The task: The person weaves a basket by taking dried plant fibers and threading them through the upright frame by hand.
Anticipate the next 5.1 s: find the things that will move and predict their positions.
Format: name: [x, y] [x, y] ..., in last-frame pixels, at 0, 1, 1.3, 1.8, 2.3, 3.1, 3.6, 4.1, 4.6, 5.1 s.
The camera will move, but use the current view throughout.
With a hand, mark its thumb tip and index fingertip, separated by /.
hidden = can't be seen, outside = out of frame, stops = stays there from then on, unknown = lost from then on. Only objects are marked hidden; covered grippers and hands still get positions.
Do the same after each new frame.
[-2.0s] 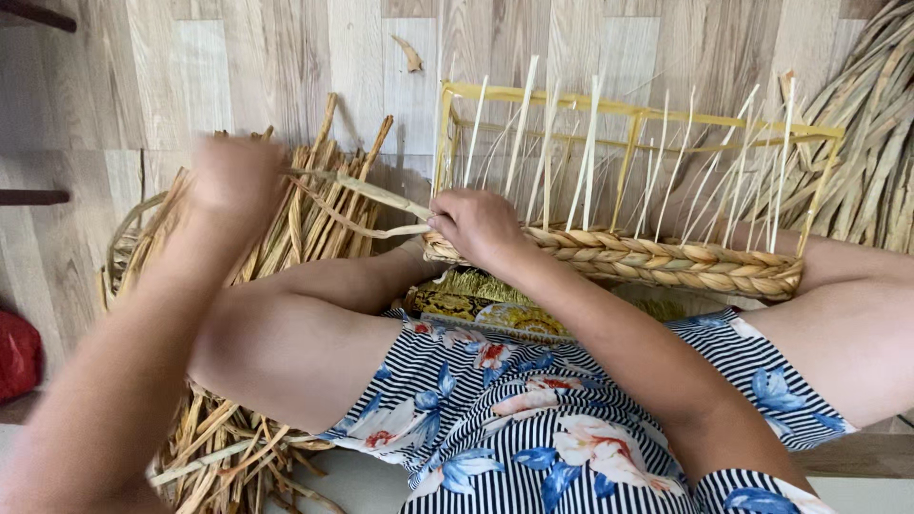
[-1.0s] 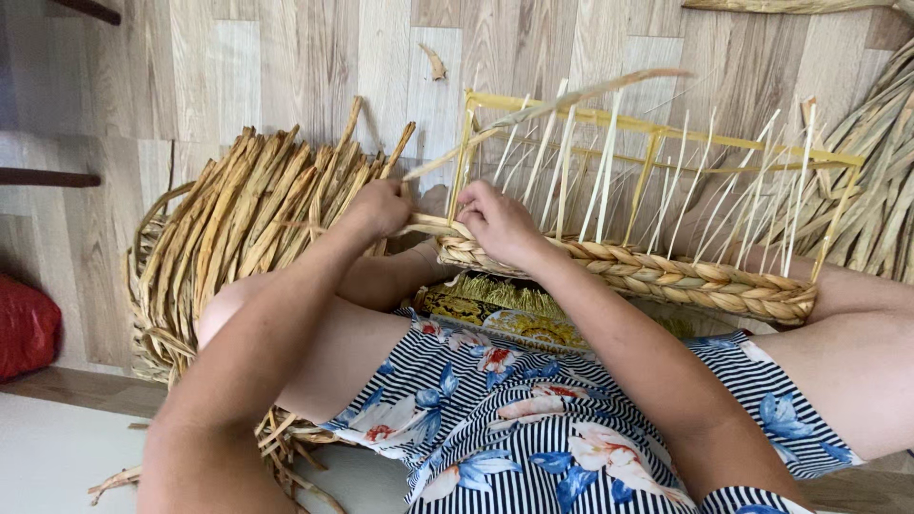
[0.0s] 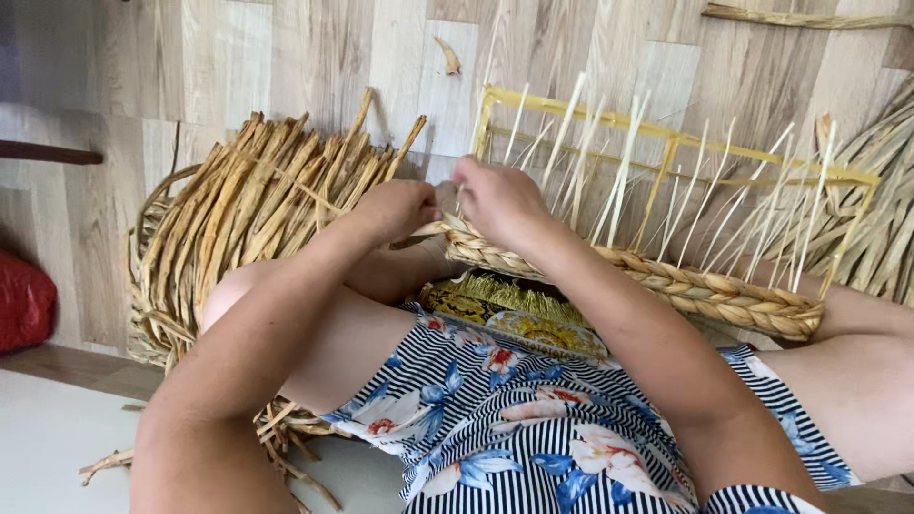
partly woven basket with yellow frame: [650, 236] [638, 168] [634, 215] [629, 201] [613, 193] [632, 199] [641, 204] [626, 206] stops
left hand: [435, 214]/[429, 209] [456, 249]/[422, 205] [526, 267]/[483, 210] [672, 325]/[682, 310] [738, 341]/[740, 325] [588, 349]/[587, 338] [565, 411]/[550, 395] [275, 281]/[276, 290] [332, 229]/[326, 221] [195, 252]/[185, 251]
right hand: [461, 206]/[459, 201] [817, 218]/[826, 202] [759, 292]/[769, 283] [752, 287]/[758, 284] [731, 290]/[736, 282] [758, 287]/[755, 279] [764, 278]/[763, 278] [748, 313]/[749, 307] [664, 363]/[668, 351] [593, 378]/[596, 363]

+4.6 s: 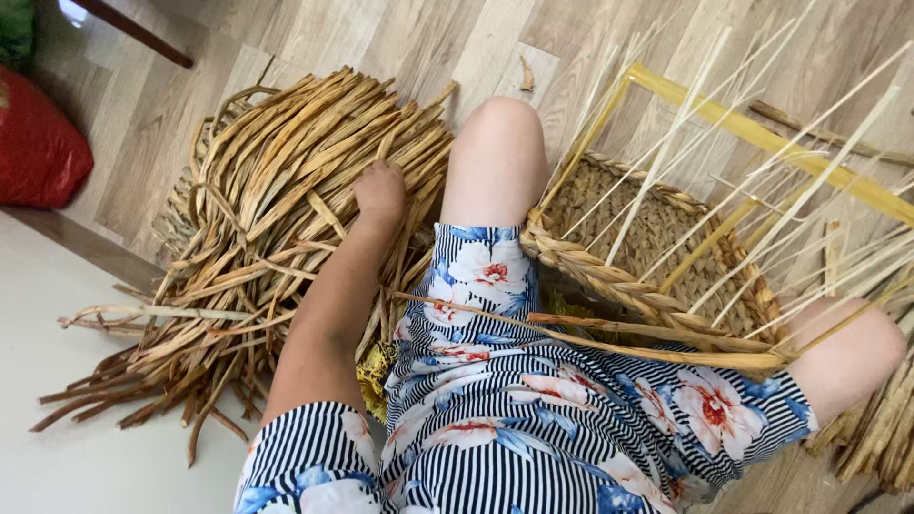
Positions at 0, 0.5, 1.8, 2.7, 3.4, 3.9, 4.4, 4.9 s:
partly woven basket with yellow frame: [693, 236] [693, 236] [693, 236] [681, 233] [678, 225] stops
dried fiber strand: hidden hidden [674, 286] [609, 278] [593, 271] [612, 280] [587, 265] [666, 165]
left hand: [393, 190]/[390, 182] [271, 163]/[262, 158] [436, 243]/[434, 241] [745, 357]/[755, 345] [747, 349]/[753, 335] [730, 363]/[750, 344] [702, 304]/[701, 295] [739, 329]/[730, 327]
right hand: [715, 371]/[722, 360] [650, 361]/[659, 345] [838, 320]/[830, 312] [782, 350]/[783, 339] [756, 375]/[769, 371] [773, 330]/[772, 326] [778, 335]/[789, 329] [755, 346]/[761, 346]

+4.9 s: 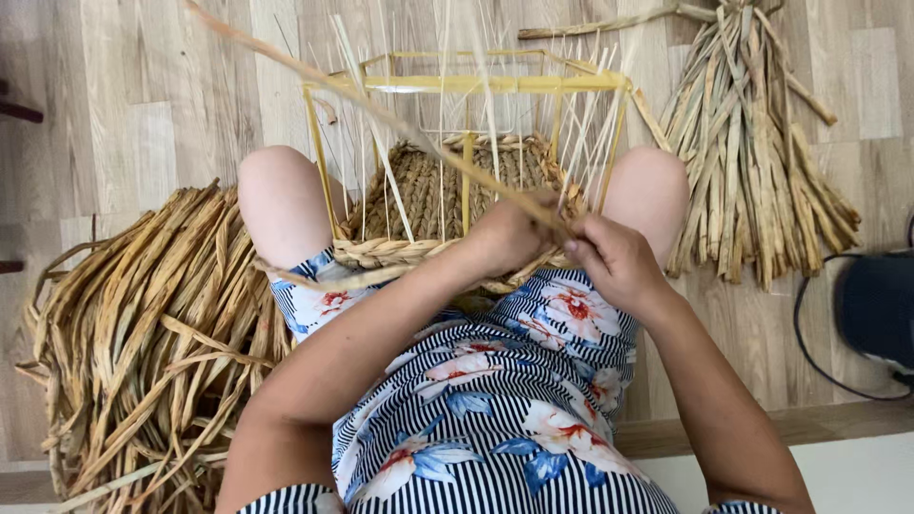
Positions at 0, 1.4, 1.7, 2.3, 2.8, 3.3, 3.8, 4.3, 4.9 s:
partly woven basket with yellow frame: [464, 174] [466, 178] [471, 176] [471, 176] [469, 180] [479, 181] stops
dried fiber strand: [414, 136] [372, 241] [388, 239] [446, 265] [376, 245] [362, 251] [362, 250] [427, 192] [349, 241]
left hand: [551, 234]/[546, 236] [470, 243]/[477, 228] [494, 277]/[506, 252] [530, 236]/[528, 245] [492, 255]/[495, 224] [476, 239]/[476, 227] [473, 241]/[469, 239] [498, 240]/[503, 213] [478, 253]/[475, 235]
right hand: [572, 241]/[576, 238] [557, 225]/[558, 220] [531, 244]/[536, 233] [553, 255]/[558, 242] [530, 251]/[519, 243] [536, 233]/[531, 222] [505, 250]/[526, 232] [522, 242]/[528, 243] [506, 245]/[503, 237]

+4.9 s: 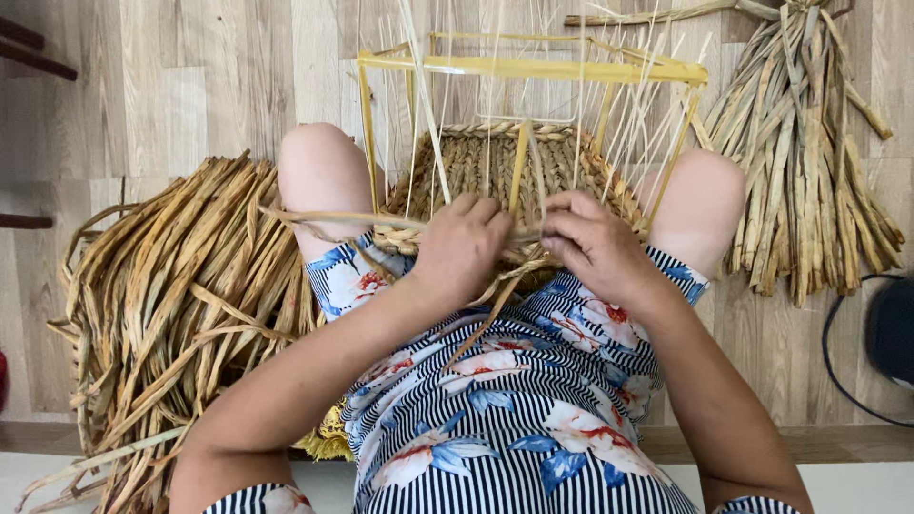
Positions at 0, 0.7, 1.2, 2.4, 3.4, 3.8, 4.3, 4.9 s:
partly woven basket with yellow frame: [520, 171] [520, 172] [515, 173] [529, 179] [534, 174] [534, 177] [531, 178] [542, 175]
dried fiber strand: [386, 221] [408, 225] [369, 225] [480, 294] [509, 278] [509, 278] [509, 278] [466, 284]
left hand: [513, 245]/[510, 226] [514, 307]/[498, 306] [470, 224]/[464, 215] [504, 249]/[509, 235] [489, 277]/[486, 264] [468, 264]/[469, 258] stops
right hand: [541, 239]/[539, 231] [548, 220]/[543, 213] [534, 231]/[535, 215] [529, 225]/[535, 227] [418, 307]/[405, 270] [360, 384]/[371, 350] [335, 396]/[327, 357] [520, 238]/[522, 233]

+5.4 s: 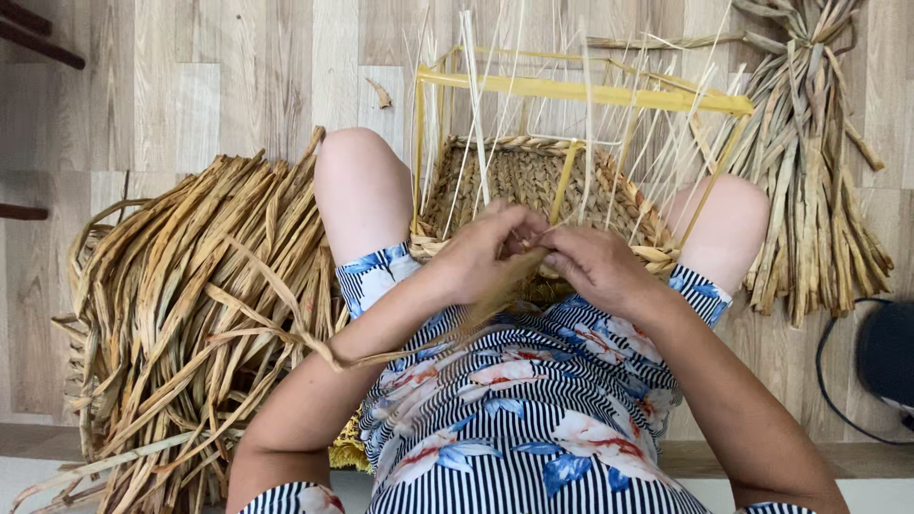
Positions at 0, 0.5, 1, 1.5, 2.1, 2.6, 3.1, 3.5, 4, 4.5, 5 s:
dried fiber strand: [486, 307] [387, 261] hidden hidden hidden hidden hidden hidden hidden hidden hidden
left hand: [524, 257]/[530, 230] [500, 252]/[503, 222] [486, 245]/[490, 236] [480, 242]/[490, 219] [426, 274]/[469, 279] [482, 258]/[480, 232] [465, 244]/[457, 236] [463, 252]/[459, 235] [495, 257]/[483, 249] [348, 188]/[350, 176] [241, 220]/[240, 221]
right hand: [544, 255]/[547, 249] [531, 249]/[519, 242] [539, 222]/[532, 218] [510, 244]/[515, 249] [516, 253]/[507, 247] [503, 253]/[498, 245] [504, 235]/[505, 234] [473, 242]/[481, 238] [498, 233]/[502, 228] [510, 221]/[507, 203] [527, 241]/[522, 234]

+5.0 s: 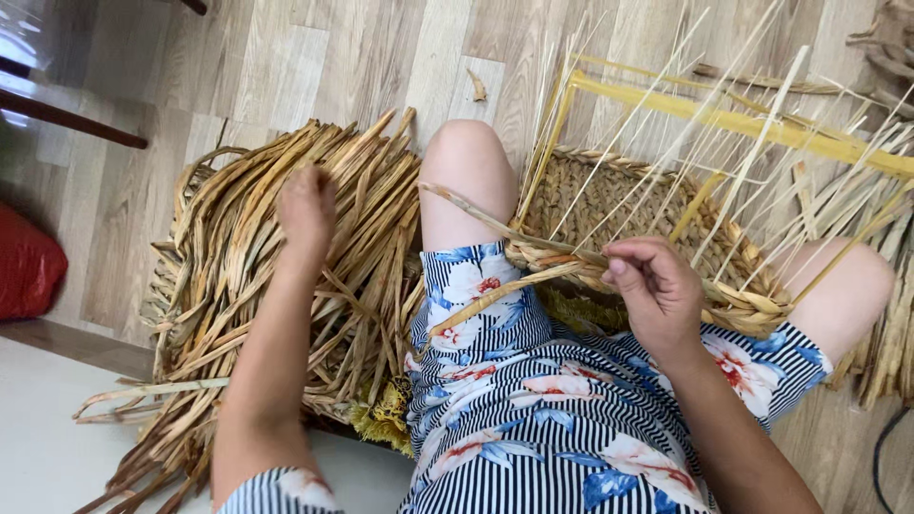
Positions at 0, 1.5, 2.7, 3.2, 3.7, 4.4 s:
partly woven basket with yellow frame: [678, 214] [689, 226] [691, 221] [686, 222] [700, 226] [698, 227]
dried fiber strand: [336, 164] [424, 256] [406, 259] [378, 293] [381, 292] [418, 199]
left hand: [329, 185]/[328, 185] [563, 266]/[565, 251] [506, 215]/[513, 202] [530, 225]/[538, 242] [516, 259]/[514, 236] [511, 248]/[518, 233]
right hand: [616, 261]/[613, 252] [582, 277]/[585, 272] [562, 246]/[566, 246] [566, 249]/[566, 249] [558, 245]/[554, 239] [529, 250]/[541, 239]

